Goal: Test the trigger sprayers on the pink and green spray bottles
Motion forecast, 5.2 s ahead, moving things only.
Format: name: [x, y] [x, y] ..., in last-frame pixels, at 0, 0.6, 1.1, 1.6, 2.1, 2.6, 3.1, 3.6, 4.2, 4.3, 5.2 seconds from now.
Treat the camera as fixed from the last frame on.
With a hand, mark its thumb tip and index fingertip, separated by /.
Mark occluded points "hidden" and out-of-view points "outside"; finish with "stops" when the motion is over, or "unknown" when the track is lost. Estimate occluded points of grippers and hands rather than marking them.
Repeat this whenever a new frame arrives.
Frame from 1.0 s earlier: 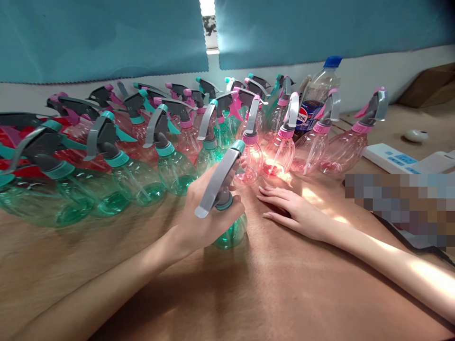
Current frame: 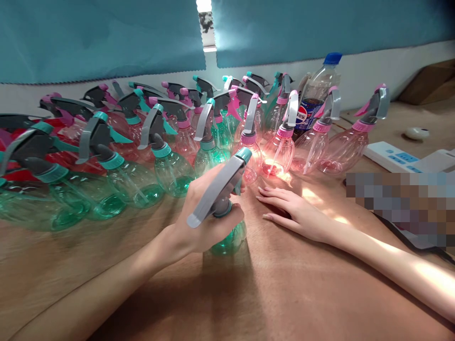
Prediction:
green spray bottle with grey trigger head: [225, 216] [225, 214] [225, 213] [225, 213] [182, 243] outside outside outside outside outside outside
green spray bottle with grey trigger head: [30, 201] [30, 201] [30, 201] [30, 201] [30, 201] [30, 201] [30, 201] [37, 216] [40, 213] [38, 213] [38, 311]
left hand: [235, 202]/[229, 201] [245, 200]/[242, 188] unknown
right hand: [267, 217]/[255, 199] [267, 217]/[255, 200] [266, 217]/[254, 200] [262, 218]/[253, 206] [220, 216]/[217, 206] [17, 266]/[23, 235] outside/[21, 198] outside/[33, 190] outside/[31, 198] outside/[29, 200] outside/[50, 281]

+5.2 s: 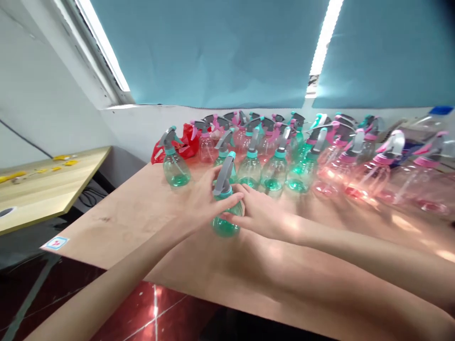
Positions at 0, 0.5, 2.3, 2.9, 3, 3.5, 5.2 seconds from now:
green spray bottle with grey trigger head: [226, 207] [309, 214] [325, 191] stops
left hand: [240, 193]/[232, 174] [342, 194]/[333, 180] [342, 182]/[346, 172] [344, 182]/[348, 170] [344, 182]/[346, 170] [343, 183]/[345, 169] [342, 181]/[350, 169]
right hand: [223, 214]/[227, 196] [301, 225]/[301, 205] [336, 228]/[321, 203] [336, 226]/[322, 204] stops

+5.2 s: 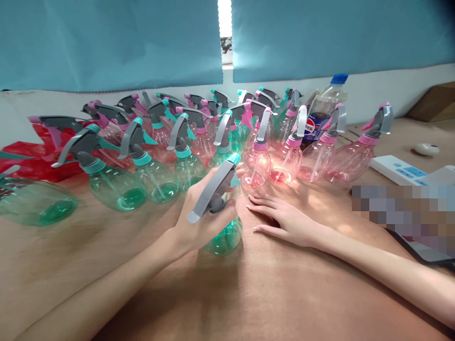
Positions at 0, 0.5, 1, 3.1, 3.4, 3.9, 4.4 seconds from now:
left hand: [236, 198]/[245, 179] [238, 199]/[248, 178] [237, 200]/[245, 181] [233, 199]/[239, 190] [235, 201]/[240, 184] [232, 200]/[241, 177] [232, 196]/[235, 188]

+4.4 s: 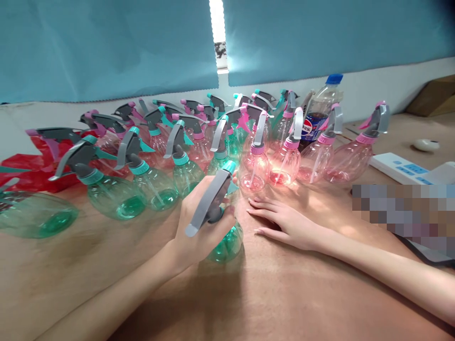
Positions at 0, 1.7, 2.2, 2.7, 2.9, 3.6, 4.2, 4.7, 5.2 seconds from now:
left hand: [230, 203]/[233, 195] [230, 207]/[229, 201] [227, 206]/[230, 202] [232, 207]/[232, 201] [231, 205]/[235, 193] [231, 204]/[238, 182] [232, 203]/[238, 182] [232, 205]/[233, 196] [233, 206]/[231, 200]

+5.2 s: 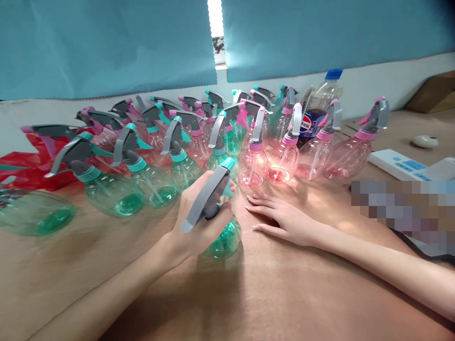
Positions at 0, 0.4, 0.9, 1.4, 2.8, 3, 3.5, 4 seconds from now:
green spray bottle with grey trigger head: [217, 218] [216, 218] [216, 217] [218, 217] [72, 276] [19, 270] [50, 221] [58, 210]
green spray bottle with grey trigger head: [107, 189] [107, 189] [107, 189] [107, 189] [107, 189] [107, 189] [107, 189] [109, 198]
left hand: [230, 202]/[229, 197] [231, 202]/[231, 197] [229, 199]/[233, 188] [233, 198]/[236, 175] [69, 274]/[74, 252] [34, 259]/[33, 240] [58, 215]/[49, 201] [65, 202]/[54, 187]
right hand: [255, 230]/[245, 210] [255, 230]/[244, 209] [256, 230]/[245, 210] [255, 230]/[245, 210] [150, 222]/[155, 214] [102, 219]/[112, 201] [88, 205]/[107, 179] [87, 209]/[112, 186]

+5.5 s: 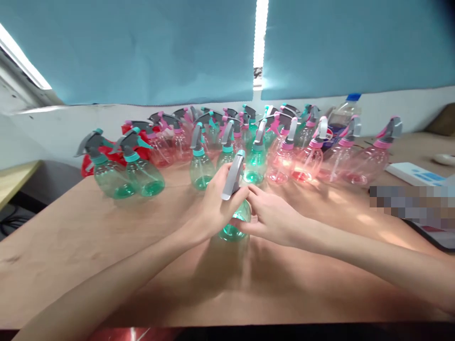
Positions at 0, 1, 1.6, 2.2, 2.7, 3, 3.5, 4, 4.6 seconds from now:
green spray bottle with grey trigger head: [234, 208] hidden [261, 182] stops
right hand: [232, 222]/[236, 207] [282, 222]/[271, 198] [282, 221]/[271, 197] [282, 216]/[270, 197] [282, 214]/[270, 197] [282, 214]/[270, 197] [282, 210]/[272, 196] [282, 208]/[274, 195] [282, 207]/[277, 194]

